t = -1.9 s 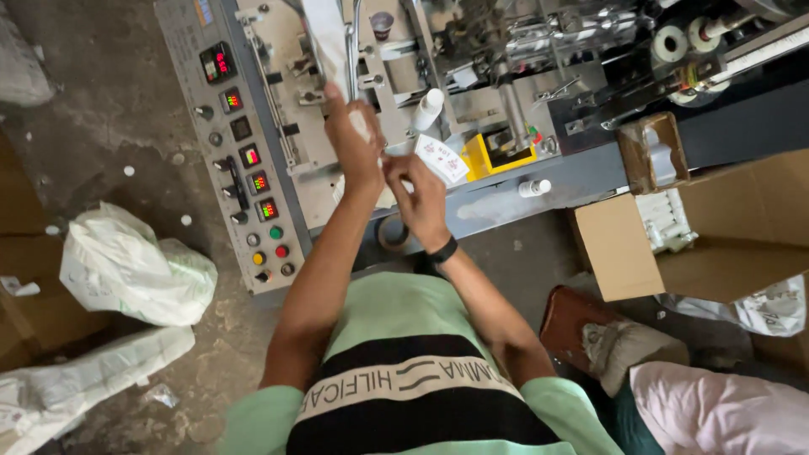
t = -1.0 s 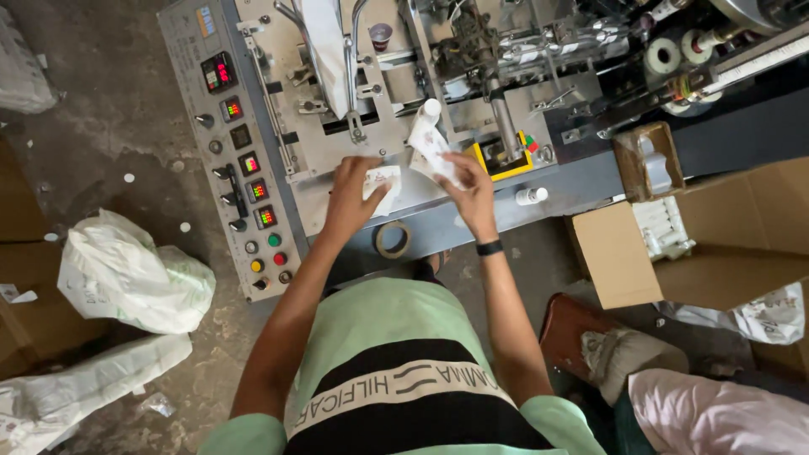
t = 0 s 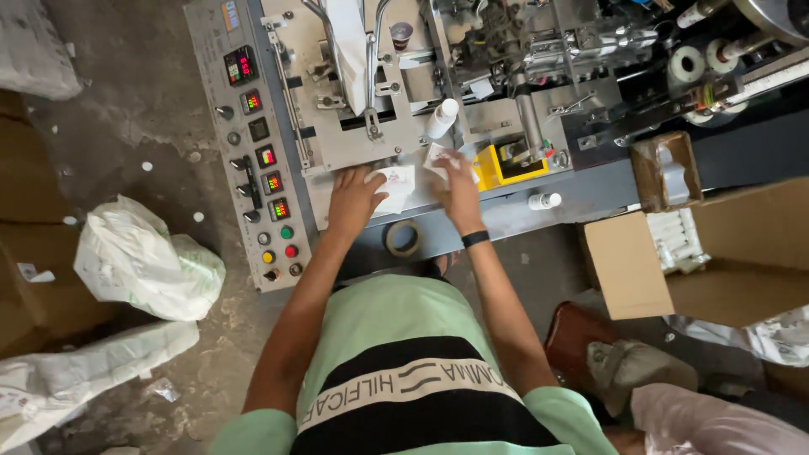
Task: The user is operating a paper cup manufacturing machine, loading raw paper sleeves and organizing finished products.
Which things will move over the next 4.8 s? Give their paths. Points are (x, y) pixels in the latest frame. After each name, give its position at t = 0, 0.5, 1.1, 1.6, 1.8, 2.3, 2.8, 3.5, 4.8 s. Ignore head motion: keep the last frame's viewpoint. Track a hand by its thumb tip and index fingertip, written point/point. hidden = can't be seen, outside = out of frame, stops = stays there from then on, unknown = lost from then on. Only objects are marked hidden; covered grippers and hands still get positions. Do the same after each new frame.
thick stack of paper cup blanks: (393, 187) (411, 171) (382, 145) (394, 192) (400, 187) (377, 127) (397, 190) (385, 175) (403, 185)
pile of printed paper cup blanks: (445, 162) (462, 169) (462, 169) (447, 167) (447, 153) (454, 169) (441, 165) (447, 172) (447, 172)
left hand: (387, 196)/(383, 178) (405, 162)/(403, 150) (343, 102)/(377, 134) (384, 201)/(384, 180) (401, 186)/(396, 161) (346, 77)/(372, 129) (385, 201)/(387, 183) (375, 142)/(388, 148) (392, 175)/(397, 151)
right hand: (429, 185)/(430, 163) (424, 197)/(434, 166) (397, 176)/(398, 161) (457, 187)/(461, 168) (448, 189)/(455, 165) (401, 178)/(400, 164) (433, 184)/(436, 164) (394, 219)/(392, 179) (422, 204)/(427, 170)

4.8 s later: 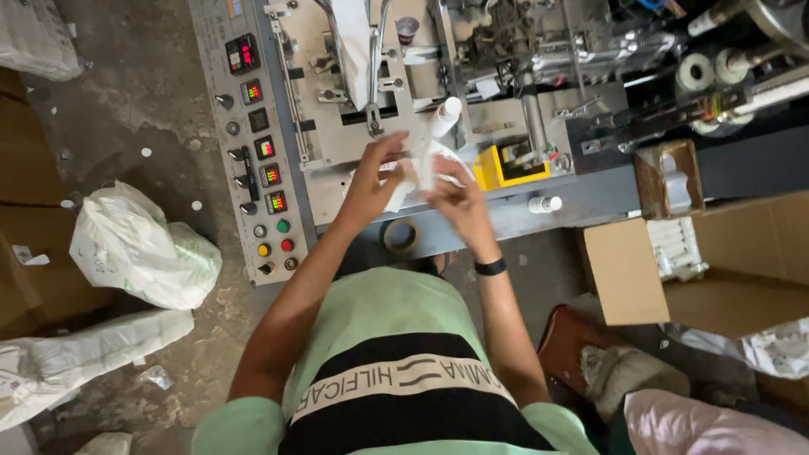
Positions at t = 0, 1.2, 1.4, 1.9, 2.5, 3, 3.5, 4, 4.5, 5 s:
thick stack of paper cup blanks: (407, 179) (383, 184) (388, 226) (381, 207) (353, 188) (386, 205) (382, 202) (393, 192) (367, 201) (348, 208)
left hand: (396, 169)/(402, 145) (384, 185)/(372, 166) (396, 230)/(381, 231) (395, 223)/(386, 199) (371, 202)/(354, 174) (370, 237)/(352, 183) (378, 216)/(346, 177) (389, 223)/(378, 170) (377, 219)/(347, 177) (367, 226)/(336, 176)
right hand: (425, 200)/(432, 165) (391, 181)/(406, 155) (384, 198)/(391, 182) (382, 179)/(373, 163) (334, 151)/(327, 152) (408, 226)/(392, 164) (392, 224)/(404, 161) (397, 215)/(403, 165) (380, 222)/(364, 169) (336, 182)/(333, 141)

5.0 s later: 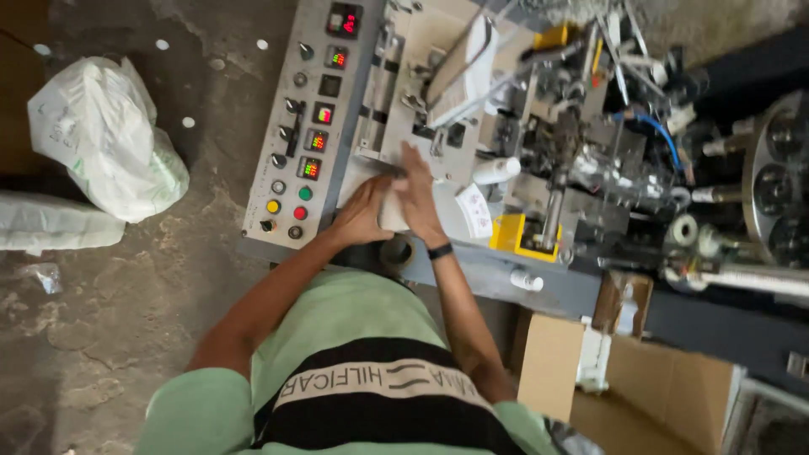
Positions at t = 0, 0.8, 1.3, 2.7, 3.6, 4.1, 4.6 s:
thick stack of paper cup blanks: (393, 209) (399, 208) (409, 218) (405, 218) (414, 207) (533, 195) (517, 18)
left hand: (393, 230)/(392, 173) (390, 231)/(388, 182) (393, 228)/(413, 188) (392, 268)/(398, 234) (396, 224)/(426, 181) (469, 209)/(510, 95) outside
right hand: (406, 183)/(417, 145) (385, 298)/(385, 268) (405, 242)/(428, 188) (404, 226)/(431, 197) (406, 232)/(433, 195) (522, 235)/(615, 190) (510, 78)/(544, 25)

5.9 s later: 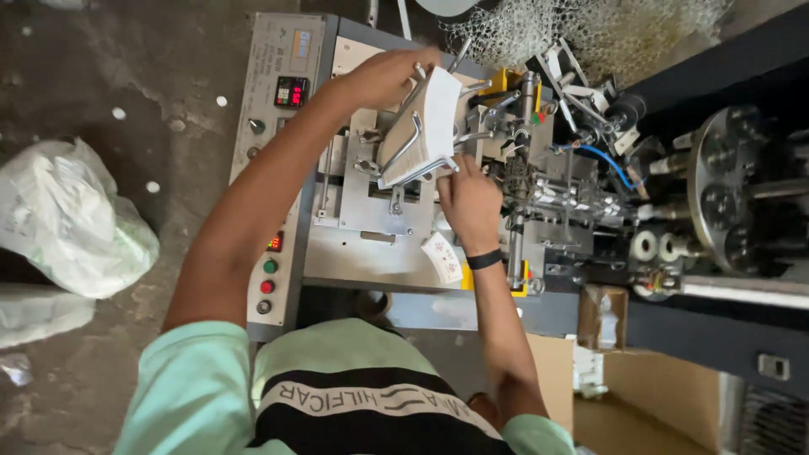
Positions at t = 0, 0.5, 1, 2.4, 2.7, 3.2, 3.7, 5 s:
thick stack of paper cup blanks: (432, 116) (441, 165) stops
pile of printed paper cup blanks: (442, 258) (441, 258) (467, 288) (455, 268) (457, 283) (457, 283) (447, 263) (453, 284)
thin stack of paper cup blanks: hidden hidden (419, 273) (395, 283) (407, 275) (412, 244) (393, 280) (389, 280)
left hand: (404, 83)/(439, 65) (372, 258)/(373, 254) (414, 239)/(424, 242) (406, 283)/(406, 261) (401, 233)/(409, 251) (398, 206)/(406, 246) (370, 290)/(381, 277) (388, 275)/(389, 264)
right hand: (447, 178)/(453, 162) (442, 277)/(449, 263) (413, 313)/(429, 281) (447, 293)/(459, 273) (396, 317)/(413, 284) (412, 289)/(416, 291) (422, 284)/(433, 273) (396, 297)/(397, 277)

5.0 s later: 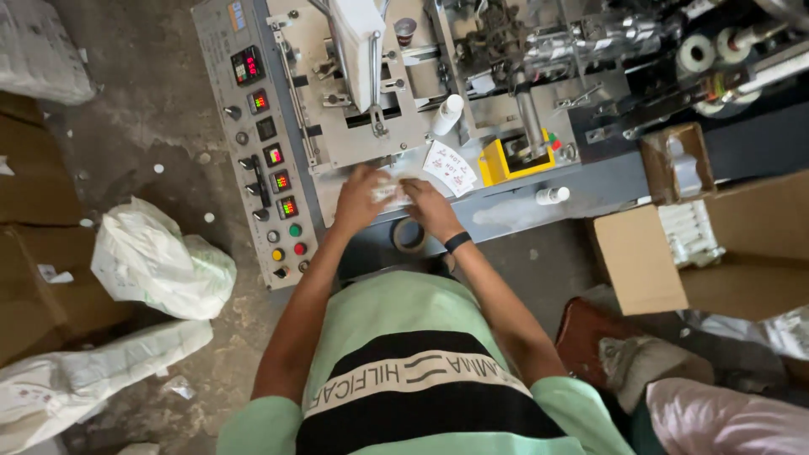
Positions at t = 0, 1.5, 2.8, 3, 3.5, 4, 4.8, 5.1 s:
thin stack of paper cup blanks: (391, 192) (384, 137) (383, 185) (377, 162) (380, 199) (385, 180) (375, 186) (375, 186)
left hand: (385, 185)/(384, 176) (345, 97)/(381, 133) (360, 153)/(377, 166) (333, 114)/(370, 150) (372, 188)/(377, 184) (375, 204)/(377, 181) (384, 256)/(388, 219) (381, 244)/(387, 216)
right hand: (407, 208)/(399, 187) (403, 180)/(405, 172) (389, 220)/(385, 179) (387, 199)/(382, 170) (404, 211)/(396, 191) (397, 195)/(397, 169) (401, 237)/(420, 225) (402, 230)/(405, 227)

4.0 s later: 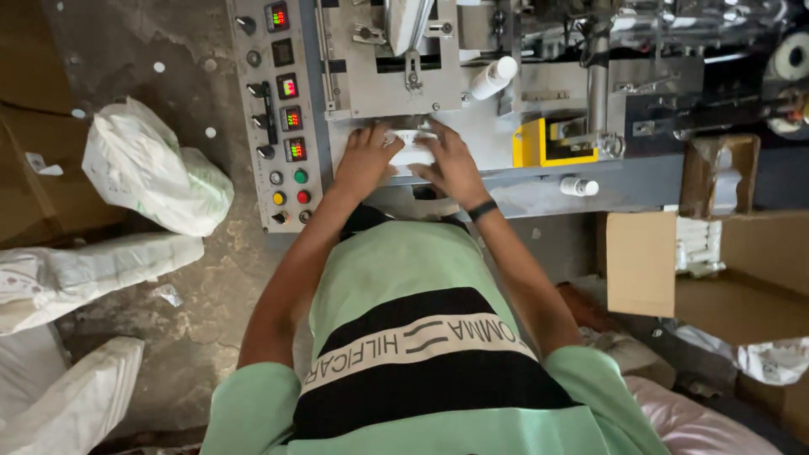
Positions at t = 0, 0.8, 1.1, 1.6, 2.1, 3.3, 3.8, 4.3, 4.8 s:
thin stack of paper cup blanks: (408, 149) (394, 144) (394, 144) (394, 144) (394, 144) (369, 146) (369, 133) (398, 147) (401, 139)
small bunch of paper cup blanks: (411, 202) (408, 205) (403, 197) (421, 206) (393, 232) hidden hidden hidden hidden
left hand: (392, 172)/(399, 147) (391, 220)/(402, 182) (390, 208)/(401, 180) (419, 223)/(425, 199) (395, 230)/(404, 207) (388, 169)/(391, 162) (379, 151)/(381, 132) (384, 171)/(384, 152) (388, 160)/(386, 140)
right hand: (419, 169)/(425, 141) (411, 203)/(434, 194) (414, 197)/(418, 194) (434, 181)/(427, 189) (404, 216)/(403, 192) (378, 131)/(392, 82) (361, 98)/(371, 58) (426, 90)/(408, 108) (450, 100)/(422, 115)

